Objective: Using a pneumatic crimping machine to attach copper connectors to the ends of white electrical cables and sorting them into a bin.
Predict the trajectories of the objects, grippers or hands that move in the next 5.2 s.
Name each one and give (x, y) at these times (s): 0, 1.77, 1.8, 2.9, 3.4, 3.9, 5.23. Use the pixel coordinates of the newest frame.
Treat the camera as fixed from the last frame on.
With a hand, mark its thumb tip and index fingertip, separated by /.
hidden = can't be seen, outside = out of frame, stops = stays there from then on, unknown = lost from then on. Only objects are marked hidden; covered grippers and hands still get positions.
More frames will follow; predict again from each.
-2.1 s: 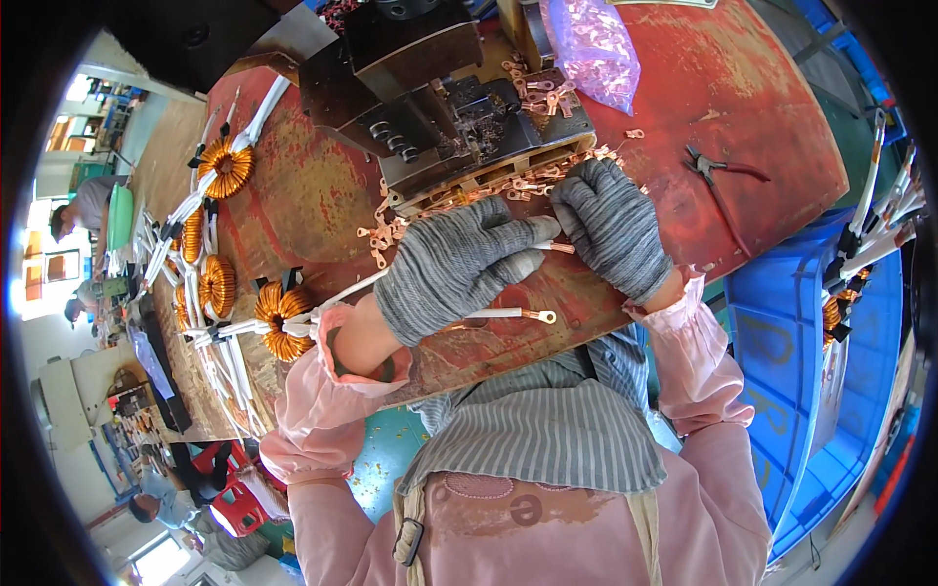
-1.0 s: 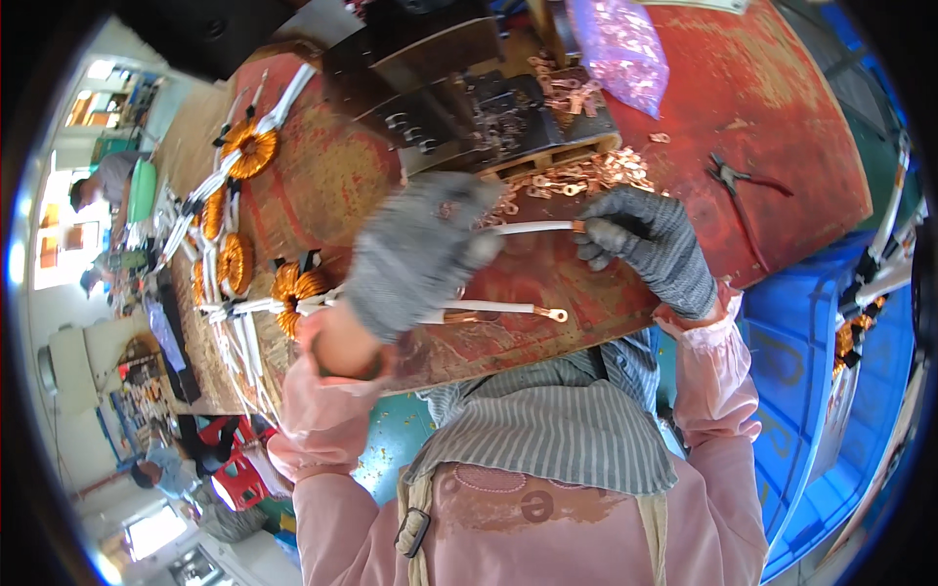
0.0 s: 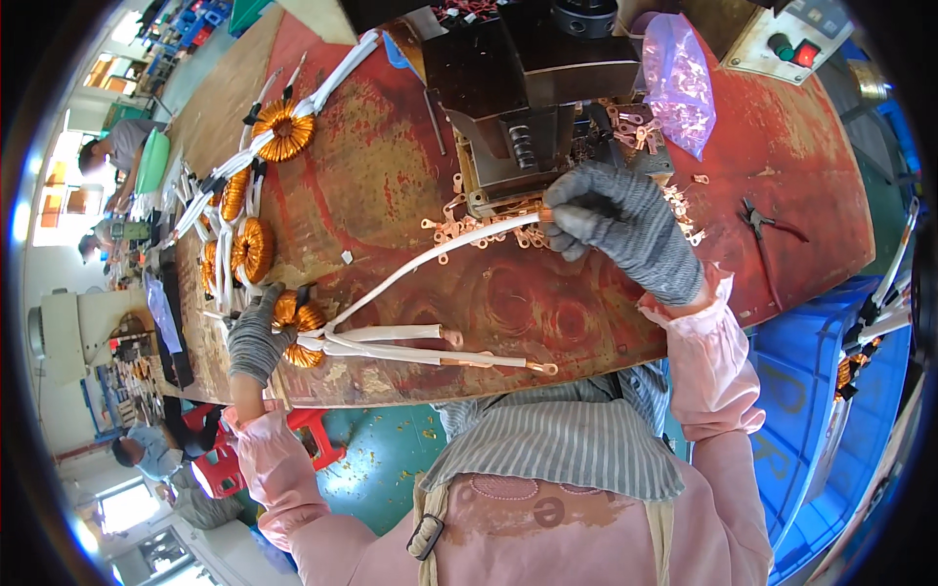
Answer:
copper toroidal coil with white cables: (298, 330) (353, 282) (354, 282) (318, 310) (316, 319) (348, 381) hidden
copper ring connector: (545, 215) (553, 144) (553, 145) (575, 267) hidden hidden hidden
left hand: (281, 328)/(275, 289) (440, 191)/(439, 168) (440, 191)/(439, 169) (462, 273)/(471, 244) (322, 306)/(297, 262) (326, 369)/(316, 333) (471, 319)/(476, 290)
right hand: (567, 213)/(559, 204) (570, 138)/(569, 128) (570, 138)/(569, 128) (581, 284)/(588, 272) (623, 338)/(630, 350) (530, 358)/(519, 293) unknown

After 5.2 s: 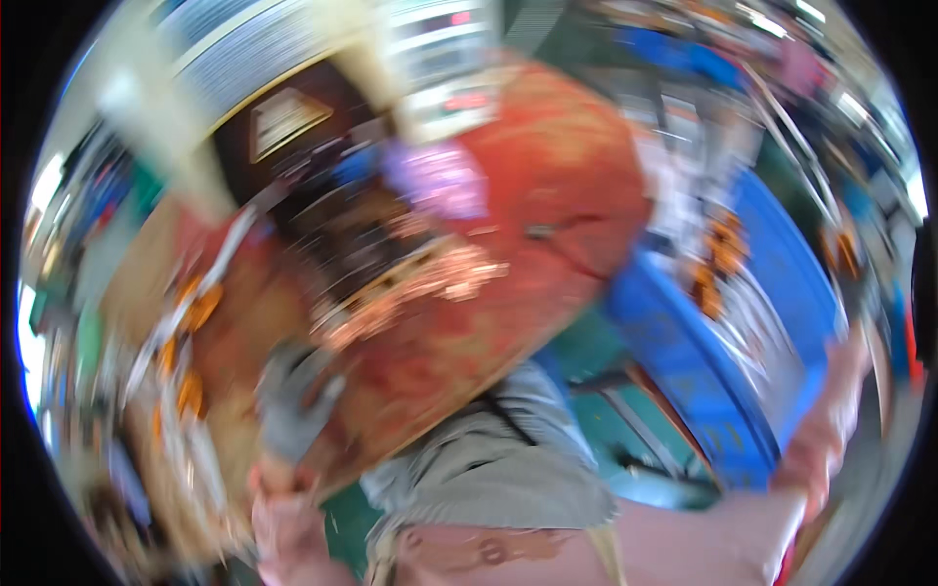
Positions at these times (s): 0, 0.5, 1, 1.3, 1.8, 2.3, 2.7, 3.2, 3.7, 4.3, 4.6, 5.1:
copper toroidal coil with white cables: (198, 303) (198, 303) (192, 294) (149, 378) (239, 544) (243, 408) (250, 390) (253, 382) (254, 378) (260, 382) stops
copper ring connector: hidden hidden hidden hidden hidden hidden hidden hidden hidden (432, 329) (418, 345) (412, 353)
left hand: (344, 377)/(339, 353) (247, 356)/(239, 337) (200, 290)/(208, 270) (155, 391)/(147, 352) (267, 561)/(262, 559) (260, 437)/(273, 424) (276, 423)/(276, 392) (388, 392)/(393, 365) (414, 378)/(425, 359) (398, 364)/(398, 345) (397, 367)/(398, 350) (388, 377)/(389, 355)

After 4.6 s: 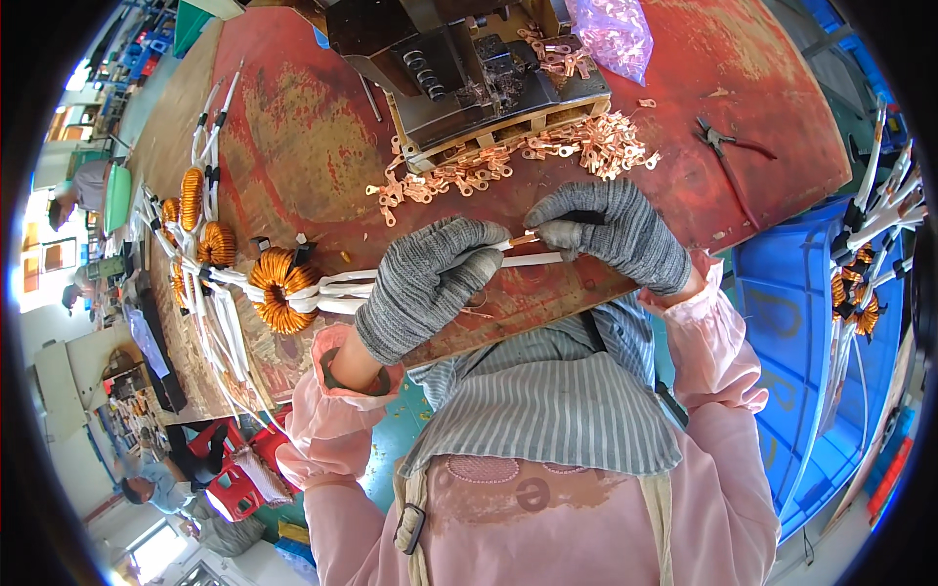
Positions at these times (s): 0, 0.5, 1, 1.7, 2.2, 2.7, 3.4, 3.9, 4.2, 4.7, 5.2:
copper toroidal coil with white cables: (284, 290) (284, 292) (285, 258) (298, 224) (298, 225) (290, 237) (286, 249) (281, 310) (275, 298) stops
copper ring connector: (529, 237) (521, 251) (488, 143) (477, 83) (474, 80) (459, 95) (538, 219) (493, 299) (492, 225) (515, 233) (505, 215)
left hand: (492, 263)/(495, 236) (474, 273)/(481, 240) (399, 197)/(405, 171) (371, 159)/(372, 143) (368, 159)/(371, 143) (368, 161)/(369, 144) (363, 291)/(356, 260) (349, 348)/(346, 312) (370, 273)/(369, 240) (481, 163)/(487, 139) (492, 158)/(508, 140)
right hand: (552, 238)/(536, 225) (546, 248)/(526, 240) (513, 142)/(498, 129) (496, 76)/(486, 69) (490, 76)/(484, 68) (534, 91)/(544, 74) (578, 225)/(579, 203) (558, 246)/(559, 229) (543, 206)/(558, 195) (600, 169)/(593, 155) (568, 159)/(559, 146)

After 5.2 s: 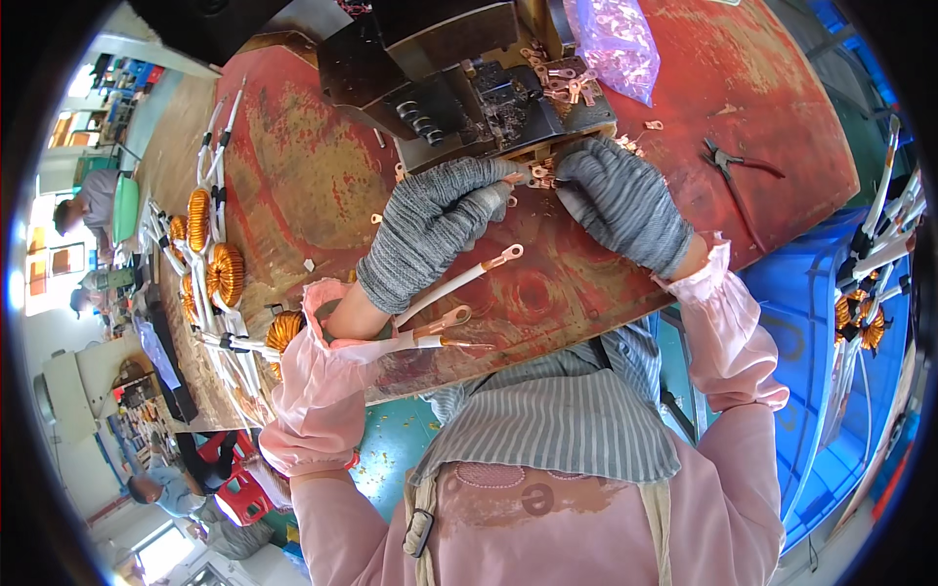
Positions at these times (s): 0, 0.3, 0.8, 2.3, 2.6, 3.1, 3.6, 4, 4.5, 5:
copper toroidal coil with white cables: (289, 338) (286, 340) (291, 343) (279, 328) (289, 314) (297, 331) (284, 328) (273, 350) (264, 342) (265, 341)
copper ring connector: (509, 253) (502, 247) (502, 246) (470, 218) (452, 162) (523, 236) (492, 181) (499, 241) hidden hidden
copper ring connector: (544, 173) (545, 180) (535, 192) (494, 143) (494, 127) (536, 195) (544, 180) (562, 204) (596, 306) (589, 258)
left hand: (495, 197)/(512, 175) (479, 200)/(492, 185) (499, 224)/(497, 196) (393, 196)/(410, 163) (385, 180)/(400, 155) (455, 227)/(471, 197) (341, 323)/(329, 302) (335, 349)/(319, 334) (316, 351)/(316, 307) (345, 333)/(336, 261)
right hand: (573, 189)/(564, 175) (562, 192)/(547, 173) (552, 205)/(535, 185) (515, 135)/(500, 124) (515, 122)/(500, 113) (564, 199)/(548, 183) (569, 184)/(556, 168) (581, 205)/(571, 197) (612, 308)/(613, 301) (609, 264)/(607, 253)

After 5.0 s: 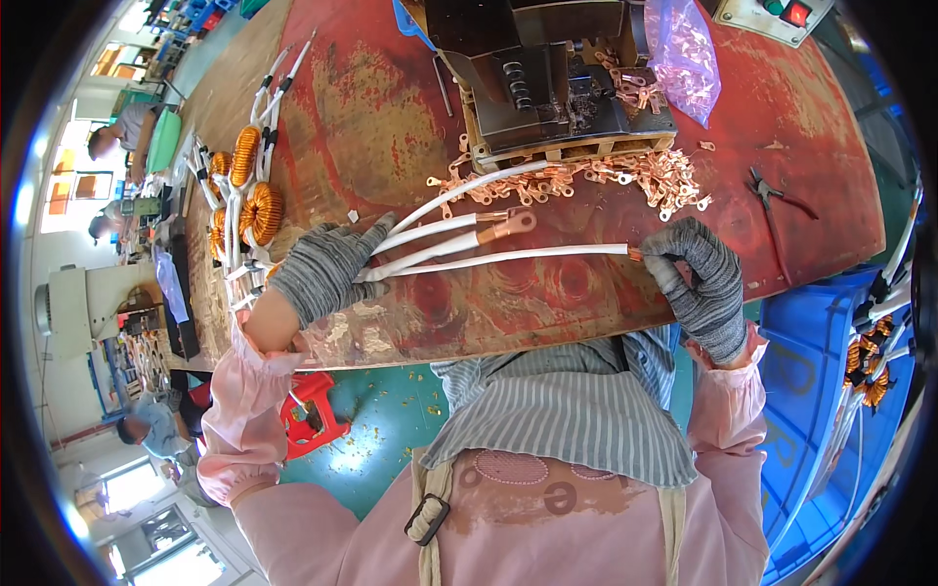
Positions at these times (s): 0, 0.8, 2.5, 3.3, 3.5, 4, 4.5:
copper toroidal coil with white cables: (300, 274) (313, 239) (306, 211) (317, 204) (326, 191) (304, 166) (325, 160)
copper ring connector: (636, 252) (623, 200) (571, 171) (561, 138) (566, 125) (567, 112) (556, 100)
left hand: (378, 288)/(385, 214) (371, 259)/(405, 215) (382, 207)/(383, 168) (465, 155)/(483, 133) (472, 147)/(478, 129) (463, 130)/(460, 136) (429, 120)/(427, 123)
right hand: (653, 262)/(654, 249) (640, 208)/(638, 192) (588, 167)/(585, 154) (589, 139)/(574, 125) (591, 128)/(578, 116) (584, 117)/(580, 102) (570, 99)/(569, 86)

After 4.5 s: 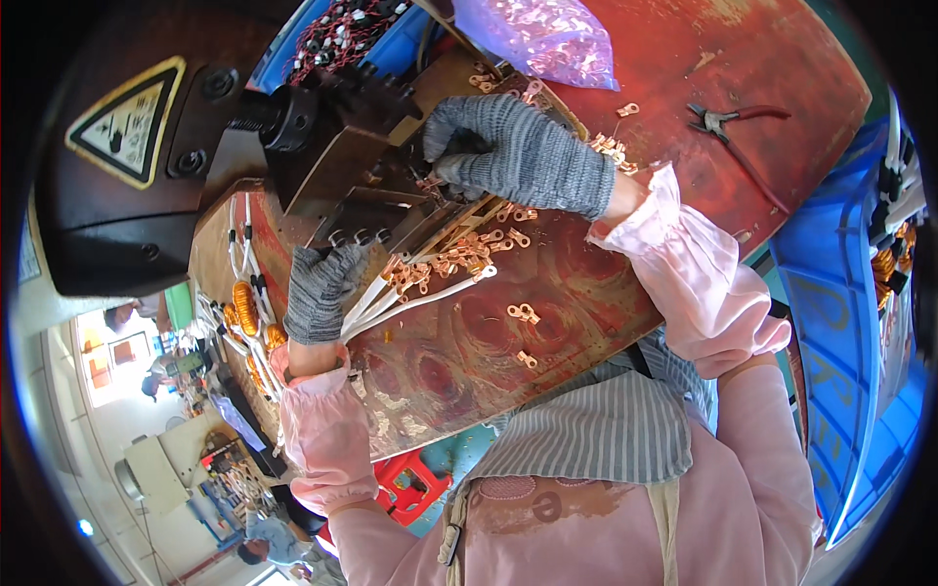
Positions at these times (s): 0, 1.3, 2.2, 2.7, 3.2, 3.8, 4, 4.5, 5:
copper toroidal coil with white cables: (283, 338) (285, 333) (316, 368) (312, 418) (399, 404) (396, 408) (372, 449) hidden hidden
copper ring connector: (429, 182) (431, 174) (531, 210) (613, 355) hidden hidden hidden hidden hidden
left hand: (352, 244)/(356, 242) (354, 238)/(354, 237) (350, 352)/(335, 326) (360, 392)/(345, 395) (468, 410)/(468, 403) (449, 434)/(375, 421) (416, 492)/(350, 469) (434, 496)/(391, 475) (462, 444)/(451, 435)
right hand: (441, 174)/(436, 158) (468, 132)/(475, 117) (542, 283)/(535, 269) (610, 214)/(600, 197) (396, 388)/(409, 406) (420, 430)/(413, 424) (419, 442)/(395, 424) unknown

